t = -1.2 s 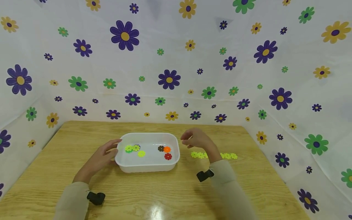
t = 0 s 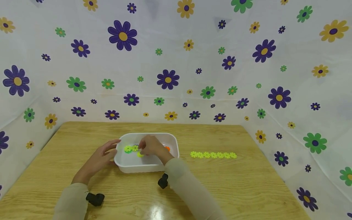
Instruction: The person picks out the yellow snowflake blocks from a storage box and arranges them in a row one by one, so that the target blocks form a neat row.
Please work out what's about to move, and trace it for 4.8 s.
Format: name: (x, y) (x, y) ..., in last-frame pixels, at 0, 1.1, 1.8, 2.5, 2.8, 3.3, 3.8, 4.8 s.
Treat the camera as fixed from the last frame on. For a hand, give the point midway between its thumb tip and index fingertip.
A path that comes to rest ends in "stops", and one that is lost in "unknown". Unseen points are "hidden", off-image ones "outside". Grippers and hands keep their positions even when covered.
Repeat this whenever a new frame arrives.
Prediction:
yellow snowflake block: (140, 154) (142, 156) (152, 150) (165, 148) (172, 147) (182, 146) (193, 146) (214, 148)
right hand: (143, 150) (144, 151) (154, 146) (166, 143) (173, 142) (183, 141) (193, 141) (214, 145)

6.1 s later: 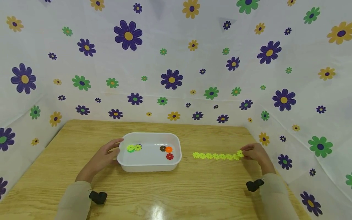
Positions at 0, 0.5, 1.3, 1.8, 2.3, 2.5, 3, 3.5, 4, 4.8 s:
yellow snowflake block: (138, 147) (138, 147) (138, 147) (138, 147) (138, 147) (138, 147) (138, 147) (138, 147) (138, 147) (138, 156)
right hand: (241, 150) (244, 152) (243, 152) (221, 141) (189, 137) (178, 138) (157, 142) (146, 143) (141, 146) (142, 154)

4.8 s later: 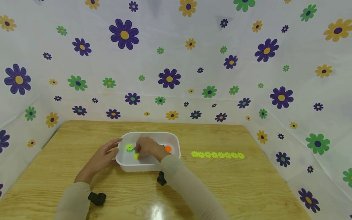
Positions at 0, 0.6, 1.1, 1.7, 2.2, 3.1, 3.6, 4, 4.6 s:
yellow snowflake block: (136, 156) (144, 156) (160, 148) (186, 143) (209, 142) (242, 150) (248, 151) (248, 154) (247, 156)
right hand: (140, 154) (147, 152) (161, 144) (186, 139) (209, 138) (242, 146) (248, 148) (249, 151) (248, 152)

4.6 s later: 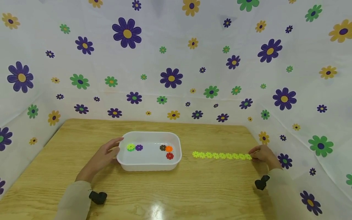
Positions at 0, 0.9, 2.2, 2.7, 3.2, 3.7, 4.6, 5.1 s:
yellow snowflake block: (130, 147) (130, 147) (130, 147) (130, 147) (130, 147) (129, 150) (131, 151) (146, 144)
right hand: (250, 153) (216, 137) (153, 140) (137, 144) (133, 146) (134, 148) (134, 147) (147, 140)

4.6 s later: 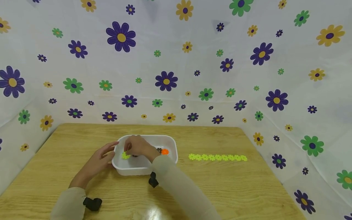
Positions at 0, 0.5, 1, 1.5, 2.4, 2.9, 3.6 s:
yellow snowflake block: (126, 155) (142, 148) (165, 142) (197, 141) (240, 153) (249, 157) (250, 158)
right hand: (129, 151) (143, 144) (166, 138) (197, 137) (240, 149) (250, 153) (251, 155)

